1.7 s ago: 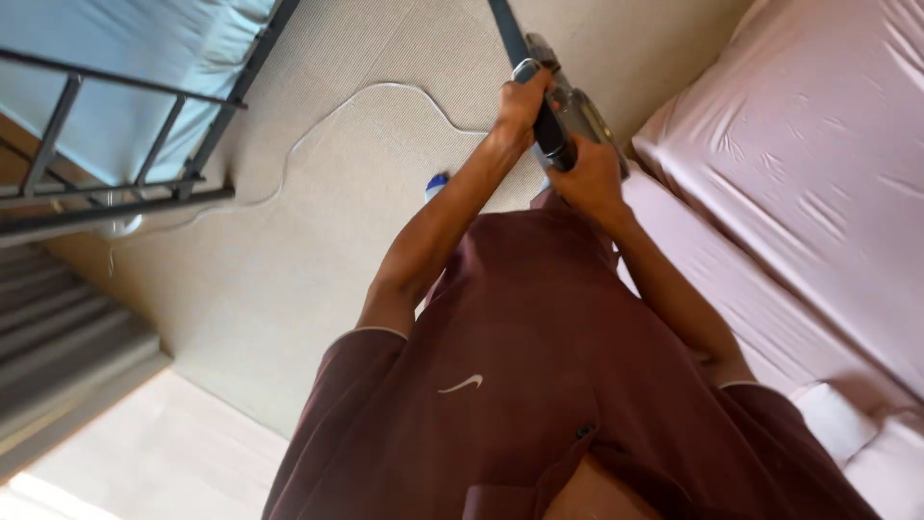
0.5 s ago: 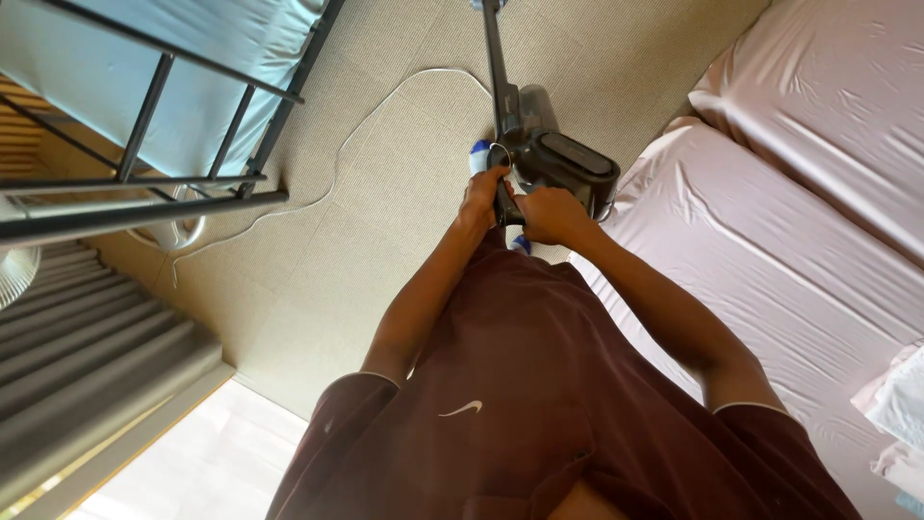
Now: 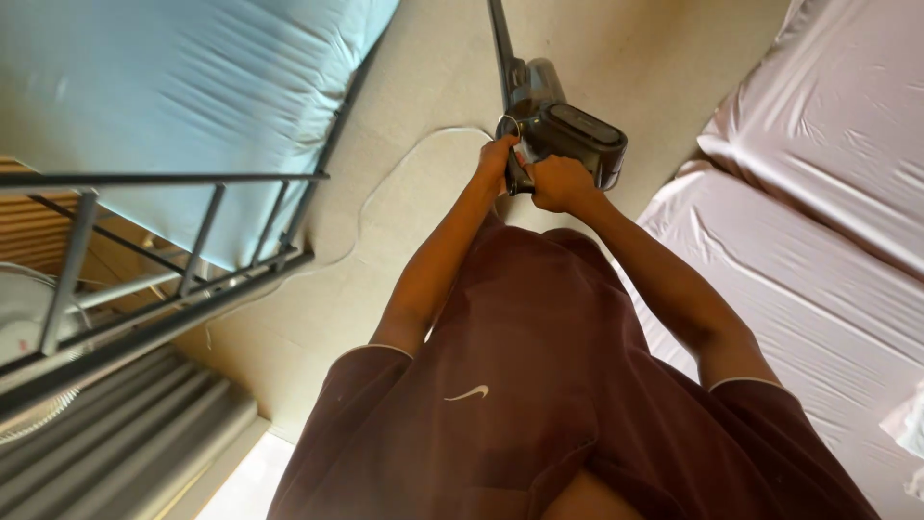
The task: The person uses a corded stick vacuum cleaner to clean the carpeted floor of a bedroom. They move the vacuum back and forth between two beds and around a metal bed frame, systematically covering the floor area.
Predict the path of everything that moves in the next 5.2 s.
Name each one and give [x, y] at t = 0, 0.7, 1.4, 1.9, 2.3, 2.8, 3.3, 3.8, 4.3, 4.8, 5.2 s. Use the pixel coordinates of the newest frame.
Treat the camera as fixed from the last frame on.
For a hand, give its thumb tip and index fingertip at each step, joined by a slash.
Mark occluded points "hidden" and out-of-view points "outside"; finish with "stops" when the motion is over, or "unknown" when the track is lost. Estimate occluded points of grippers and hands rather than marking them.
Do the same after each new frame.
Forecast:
dark gray corded stick vacuum cleaner: [543, 118] outside outside [555, 115] [596, 189] [641, 216] [616, 97] [593, 5] [674, 64] [619, 91] [561, 105]
left hand: [519, 138]/[513, 144] outside outside/[541, 11] [525, 141]/[516, 148] [580, 205]/[556, 210] [617, 235]/[598, 239] [605, 119]/[581, 133] [573, 38]/[561, 52] [654, 103]/[644, 115] [614, 132]/[597, 147] [565, 127]/[545, 140]
right hand: [537, 194]/[540, 186] [550, 4]/outside [595, 18]/[583, 15] [555, 191]/[553, 184] [596, 262]/[591, 251] [657, 295]/[654, 281] [638, 166]/[633, 157] [629, 67]/[624, 64] [759, 105]/[751, 104] [697, 138]/[698, 127] [613, 142]/[599, 146]

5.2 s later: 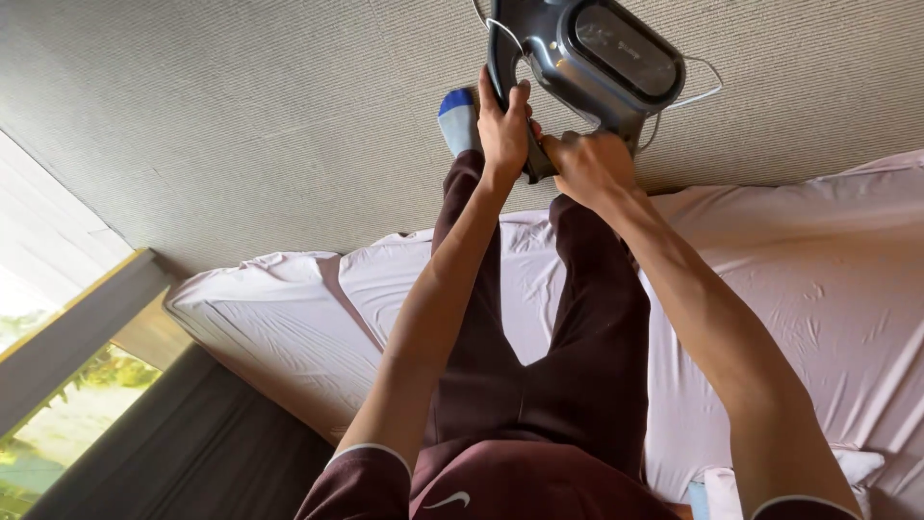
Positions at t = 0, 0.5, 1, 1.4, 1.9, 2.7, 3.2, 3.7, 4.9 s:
dark gray corded stick vacuum cleaner: [563, 32] outside [597, 140] outside [550, 103] [296, 350] [105, 270] [186, 174] outside
left hand: [522, 85]/[493, 62] outside [564, 193]/[534, 170] [527, 53]/[496, 36] [519, 152]/[491, 127] [284, 344]/[290, 318] [122, 229]/[141, 217] [177, 131]/[190, 118] outside
right hand: [564, 160]/[546, 145] [543, 49]/[547, 52] [589, 255]/[590, 234] [557, 131]/[568, 131] [539, 234]/[538, 223] [236, 442]/[244, 423] outside/[11, 345] [53, 257]/[76, 235] outside

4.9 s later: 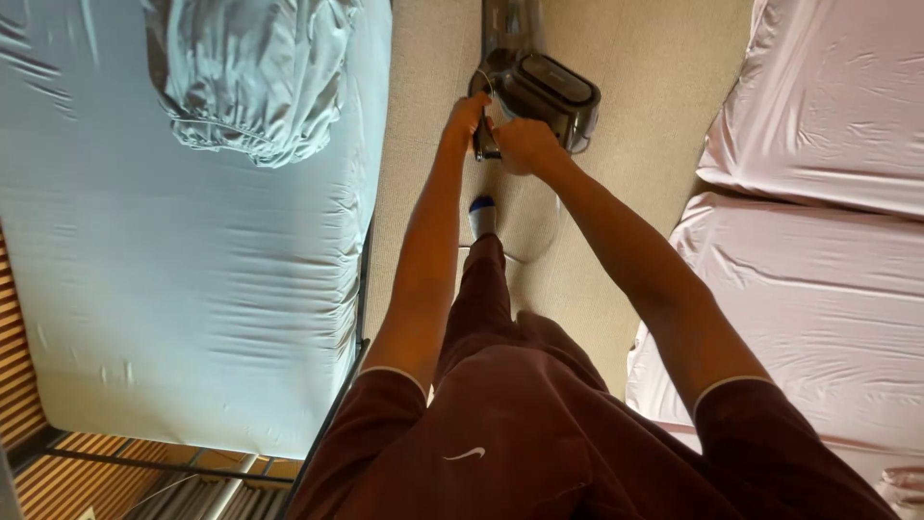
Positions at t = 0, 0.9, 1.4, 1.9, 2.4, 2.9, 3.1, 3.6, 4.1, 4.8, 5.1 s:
dark gray corded stick vacuum cleaner: [517, 72] [575, 304] [555, 351] [505, 378] [543, 306] [595, 189] [597, 181] [588, 294] [576, 401] [575, 425] [592, 370]
left hand: [504, 105]/[488, 108] [563, 309]/[556, 294] [507, 362]/[526, 369] [454, 386]/[471, 397] [496, 312]/[509, 324] [537, 209]/[546, 225] [538, 200]/[548, 219] [574, 288]/[565, 293] [564, 416]/[548, 405] [544, 415]/[541, 418] [584, 365]/[574, 364]
right hand: [508, 162]/[506, 149] [549, 347]/[555, 334] [534, 418]/[537, 406] [480, 447]/[487, 435] [519, 377]/[526, 368] [569, 271]/[572, 262] [575, 265]/[578, 254] [547, 352]/[557, 336] [529, 450]/[542, 433] [544, 489]/[548, 464] [552, 414]/[560, 399]

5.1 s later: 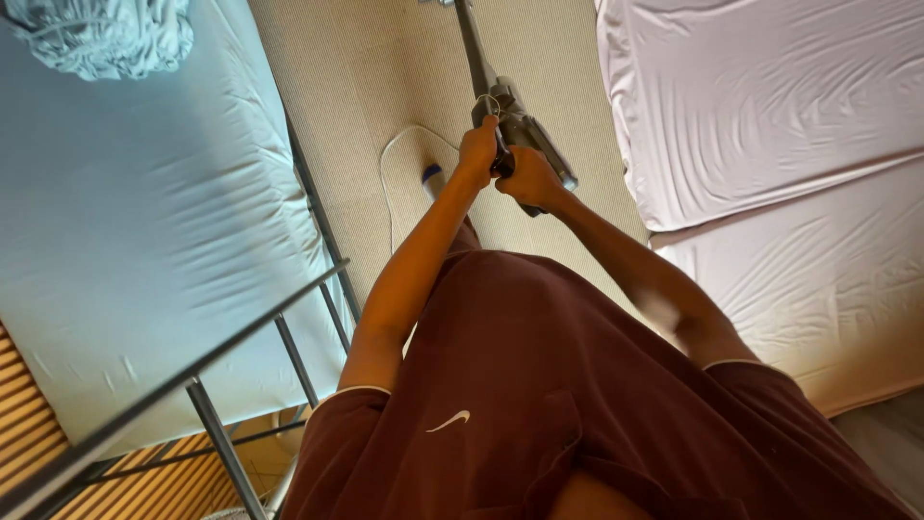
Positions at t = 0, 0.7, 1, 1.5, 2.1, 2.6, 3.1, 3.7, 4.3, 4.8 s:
dark gray corded stick vacuum cleaner: [511, 118] outside outside outside [505, 111] [506, 162] [503, 60] outside outside outside
left hand: [499, 115]/[501, 137] outside/[465, 8] outside outside [474, 146]/[483, 161] [474, 190]/[482, 203] [467, 83]/[478, 101] outside outside outside
right hand: [494, 186]/[500, 174] [435, 51]/[452, 44] outside outside [481, 199]/[496, 183] [501, 249]/[498, 237] [492, 135]/[491, 125] outside outside outside

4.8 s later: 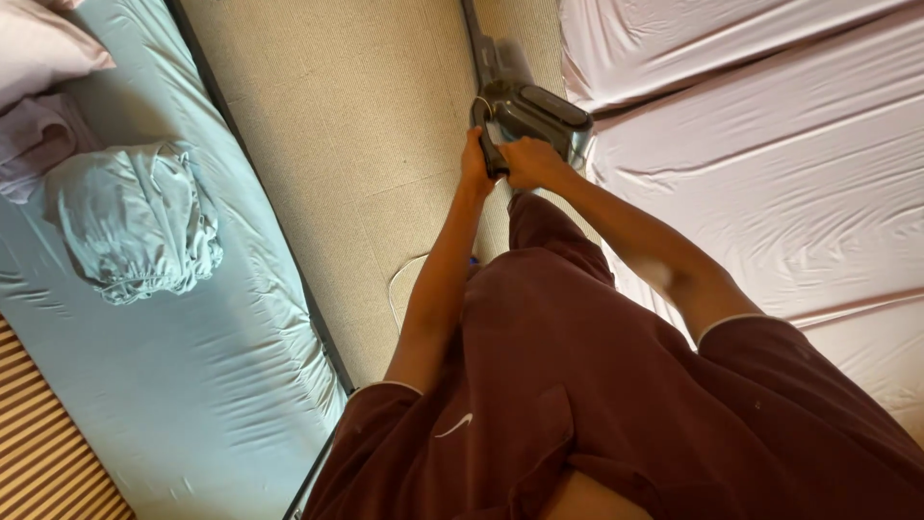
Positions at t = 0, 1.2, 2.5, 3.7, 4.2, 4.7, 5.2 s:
dark gray corded stick vacuum cleaner: [514, 101] [511, 99] [565, 355] [555, 152] [531, 85] [576, 180] [634, 270]
left hand: [483, 126]/[496, 142] [464, 118]/[478, 127] [557, 373]/[550, 363] [539, 173]/[534, 178] [522, 107]/[519, 117] [567, 199]/[556, 208] [614, 288]/[613, 291]
right hand: [510, 176]/[511, 167] [503, 168]/[507, 160] [562, 428]/[570, 427] [560, 220]/[562, 217] [539, 156]/[540, 145] [577, 241]/[575, 230] [656, 350]/[652, 338]

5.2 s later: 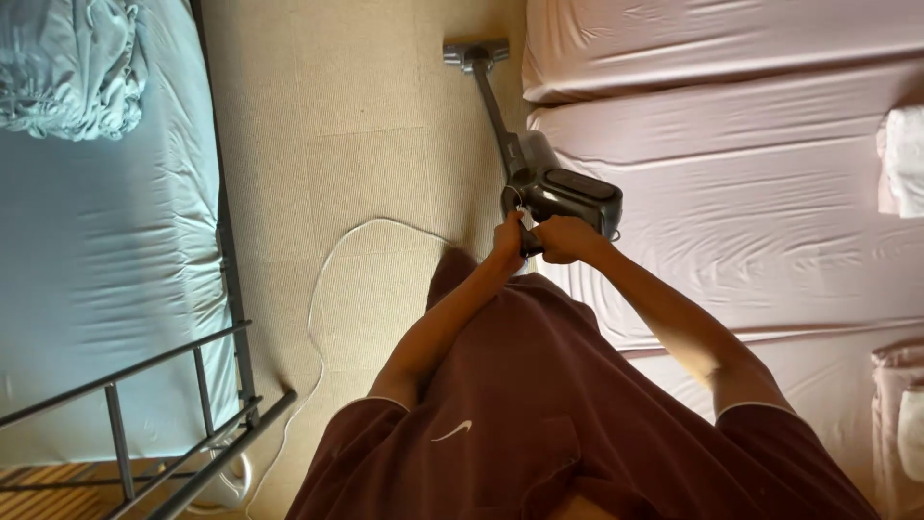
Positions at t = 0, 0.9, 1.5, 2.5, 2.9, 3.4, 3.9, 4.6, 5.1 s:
dark gray corded stick vacuum cleaner: [543, 185] [494, 255] [522, 186] outside outside [529, 85] [520, 87] outside [516, 60]
left hand: [525, 212]/[526, 226] [484, 265]/[483, 275] [507, 200]/[506, 210] [484, 9]/[490, 24] outside/[493, 13] [511, 113]/[512, 129] [493, 116]/[493, 126] [475, 34]/[479, 48] [491, 99]/[492, 114]
right hand: [548, 257]/[547, 250] [480, 326]/[485, 320] [516, 251]/[519, 245] [505, 42]/[502, 41] [506, 20]/[504, 22] [513, 147]/[517, 146] [513, 147]/[513, 147] [492, 39]/[493, 42] [510, 120]/[511, 119]

